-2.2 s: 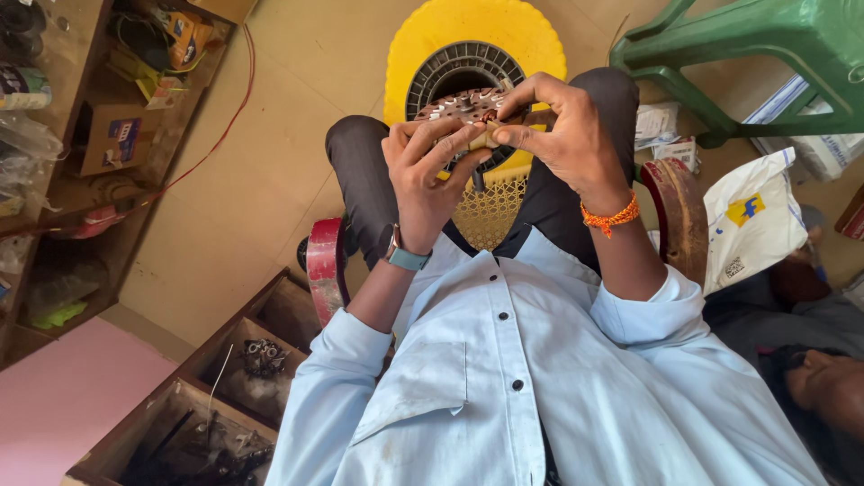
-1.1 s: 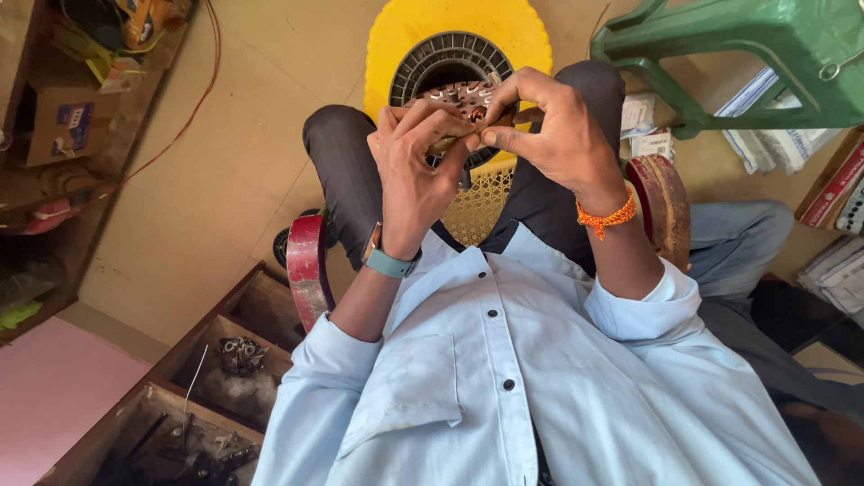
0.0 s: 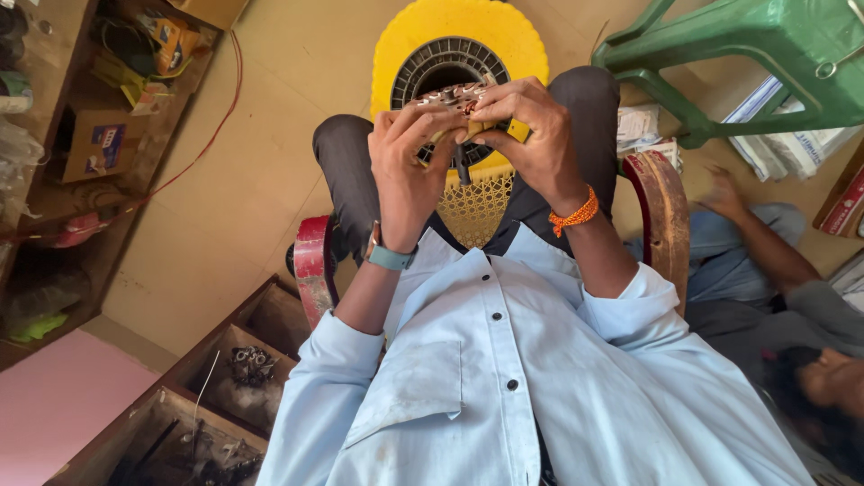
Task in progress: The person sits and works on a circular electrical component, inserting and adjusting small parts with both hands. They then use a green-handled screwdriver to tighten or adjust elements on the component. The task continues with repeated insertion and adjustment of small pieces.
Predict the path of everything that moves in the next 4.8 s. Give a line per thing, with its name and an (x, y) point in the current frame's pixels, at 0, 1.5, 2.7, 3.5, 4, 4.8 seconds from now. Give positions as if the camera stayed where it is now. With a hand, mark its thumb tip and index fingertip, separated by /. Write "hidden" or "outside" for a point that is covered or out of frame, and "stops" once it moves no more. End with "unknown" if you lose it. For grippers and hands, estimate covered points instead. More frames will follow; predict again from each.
circular motor stator with shaft: (456, 111) (461, 119) (456, 120) (453, 118) (445, 119) (440, 131)
thin dark stick tool: hidden (547, 122) (557, 120) (506, 55) (497, 165) (480, 187)
left hand: (464, 133)/(458, 116) (447, 126)/(419, 89) (458, 145)/(455, 106) (476, 93)/outside (440, 110)/(472, 12) (446, 134)/(476, 106)
right hand: (472, 137)/(479, 115) (520, 114)/(518, 112) (522, 122)/(523, 113) (479, 59)/(488, 49) (463, 166)/(463, 161) (463, 186)/(464, 184)

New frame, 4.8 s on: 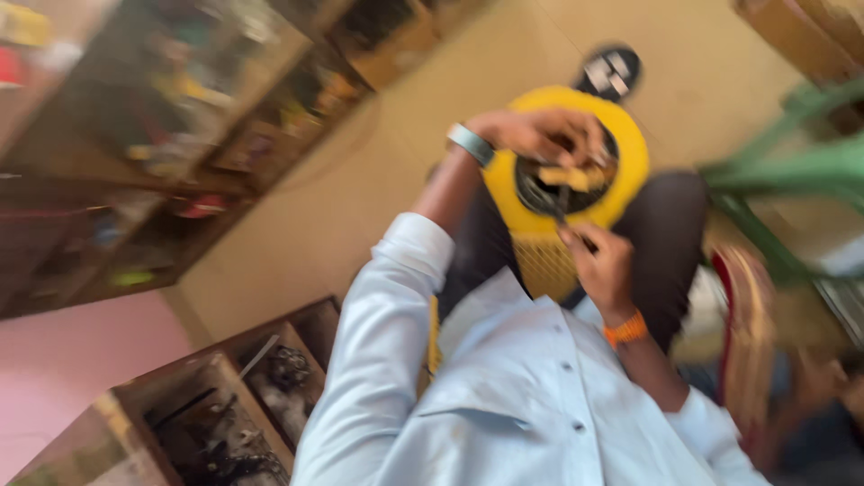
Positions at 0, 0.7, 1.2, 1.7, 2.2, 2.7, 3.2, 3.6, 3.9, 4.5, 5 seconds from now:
thin dark stick tool: (582, 239) (652, 239) (651, 176) (606, 135) (611, 162) (618, 195) (629, 204) (604, 242) (573, 248) (635, 241) (648, 152)
left hand: (579, 176)/(610, 159) (591, 205)/(594, 164) (573, 192)/(589, 160) (577, 192)/(592, 158) (584, 138)/(574, 96) (572, 162)/(597, 107) (577, 163)/(606, 108) (583, 163)/(594, 143) (586, 157)/(601, 134) (584, 187)/(598, 154) (580, 182)/(594, 153)
right hand: (567, 234)/(567, 233) (639, 229)/(640, 223) (634, 168)/(638, 163) (590, 133)/(594, 130) (595, 113)/(608, 110) (591, 192)/(597, 186) (605, 198)/(605, 197) (585, 225)/(594, 229) (559, 237)/(567, 239) (615, 237)/(617, 231) (626, 145)/(629, 143)

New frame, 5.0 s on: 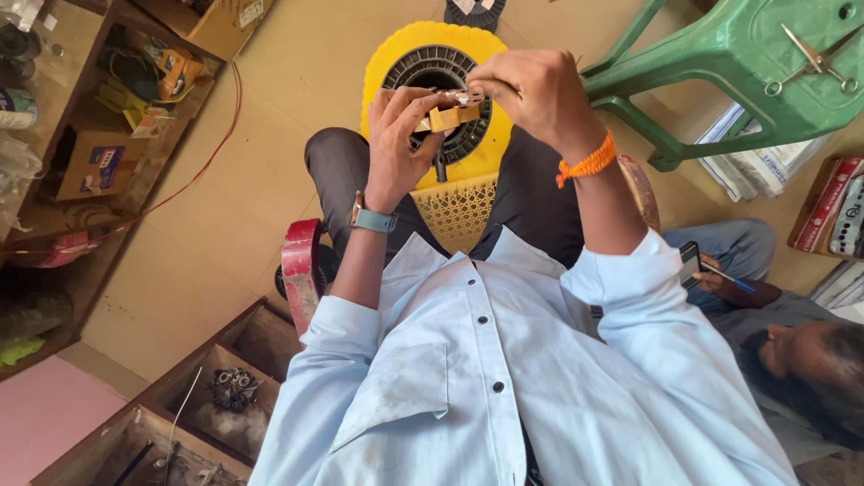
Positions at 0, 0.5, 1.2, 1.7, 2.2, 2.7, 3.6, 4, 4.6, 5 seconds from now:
circular motor stator with shaft: (444, 115) (439, 115) (438, 112) (441, 114) (444, 102) (441, 103) (434, 86) stops
thin dark stick tool: (497, 85) (444, 58) hidden hidden hidden hidden hidden hidden hidden hidden
left hand: (445, 130)/(447, 97) (441, 140)/(415, 92) (418, 85)/(423, 49) (433, 147)/(446, 56) (437, 138)/(449, 69) (431, 140)/(442, 83) (427, 119)/(438, 78) (424, 120)/(435, 79) (430, 120)/(437, 75) (425, 116)/(436, 71)
right hand: (474, 83)/(476, 79) (428, 68)/(433, 58) (480, 118)/(486, 105) (502, 115)/(510, 104) (609, 36)/(617, 27) (678, 93)/(677, 97) (678, 65)/(670, 71) (695, 91)/(693, 93) (660, 122)/(662, 81) (517, 82)/(508, 46)

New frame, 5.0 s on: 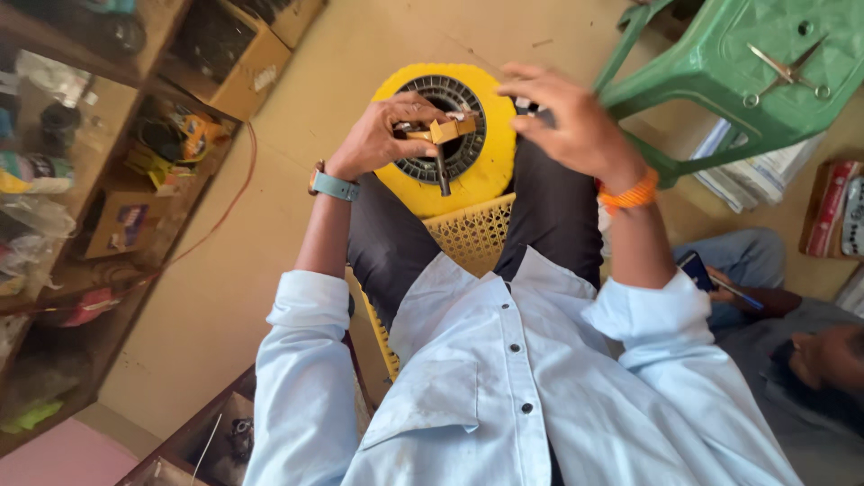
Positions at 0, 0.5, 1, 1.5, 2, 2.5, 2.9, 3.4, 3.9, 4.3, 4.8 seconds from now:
thin dark stick tool: hidden (484, 79) (476, 170) (487, 197) (511, 184) (496, 95) (442, 74) (480, 134) (478, 208) (553, 157) (462, 64)
left hand: (437, 158)/(445, 118) (445, 151)/(440, 118) (450, 154)/(436, 113) (449, 156)/(438, 117) (454, 146)/(443, 114) (450, 145)/(442, 117) (450, 160)/(431, 113) (426, 122)/(413, 87) (431, 128)/(427, 93) (451, 146)/(441, 116) (449, 145)/(441, 116)
right hand: (519, 122)/(509, 91) (477, 91)/(478, 89) (451, 170)/(463, 172) (471, 194)/(468, 203) (495, 178)/(492, 178) (467, 91)/(467, 86) (418, 76)/(415, 69) (456, 140)/(465, 136) (461, 206)/(473, 211) (526, 154)/(535, 160) (433, 82)/(440, 79)

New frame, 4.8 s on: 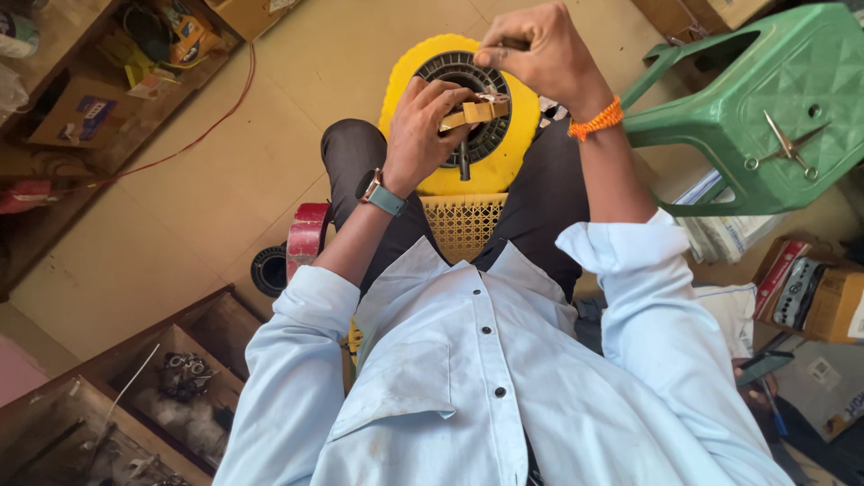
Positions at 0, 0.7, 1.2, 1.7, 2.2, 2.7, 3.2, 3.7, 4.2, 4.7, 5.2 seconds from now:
thin dark stick tool: (510, 45) (512, 37) (504, 170) (528, 177) (537, 75) (480, 49) (510, 109) (510, 65) (516, 184) (555, 187) (542, 56)
left hand: (470, 125)/(472, 92) (468, 82)/(453, 55) (460, 96)/(454, 79) (476, 126)/(472, 95) (469, 127)/(469, 92) (464, 122)/(439, 79) (456, 102)/(454, 71) (465, 97)/(469, 18) (464, 102)/(477, 77) (474, 129)/(474, 90) (468, 126)/(467, 94)
right hand: (476, 54)/(483, 53) (478, 33)/(483, 33) (481, 162)/(489, 173) (512, 169)/(516, 177) (503, 69)/(511, 66) (456, 48)/(455, 42) (484, 105)/(491, 105) (484, 60)/(498, 68) (495, 175)/(502, 186) (532, 176)/(541, 187) (505, 52)/(514, 51)

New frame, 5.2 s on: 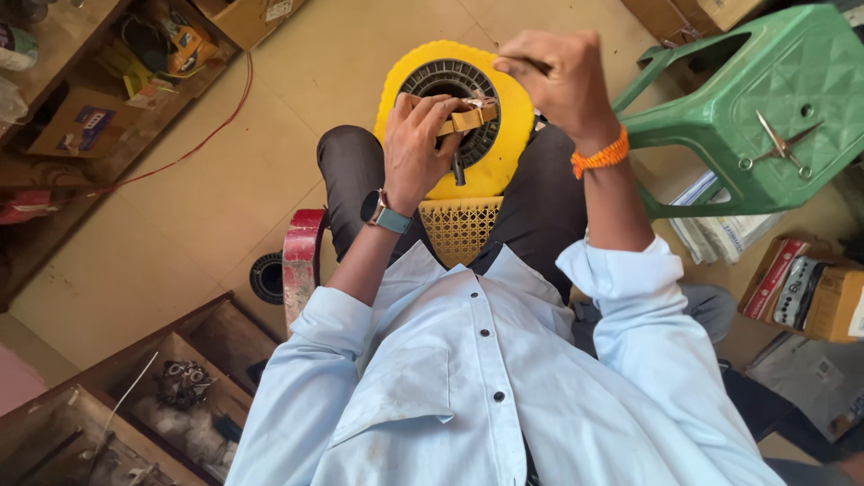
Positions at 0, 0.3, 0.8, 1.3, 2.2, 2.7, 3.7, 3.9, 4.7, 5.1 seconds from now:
thin dark stick tool: (532, 63) (465, 43) (488, 45) (507, 182) (550, 139) (478, 56) (506, 181) (486, 195) (493, 53) (471, 51)
left hand: (461, 133)/(459, 102) (464, 134)/(461, 104) (443, 96)/(423, 73) (455, 111)/(443, 98) (460, 134)/(462, 106) (464, 138)/(459, 102) (457, 111)/(446, 93) (469, 148)/(450, 93) (460, 136)/(459, 104) (444, 96)/(424, 82)
right hand: (495, 59)/(504, 59) (434, 51)/(439, 45) (456, 46)/(461, 45) (487, 174)/(493, 182) (526, 126)/(535, 130) (451, 62)/(454, 54) (484, 174)/(493, 183) (470, 190)/(476, 194) (465, 63)/(467, 51) (444, 59)/(445, 52)

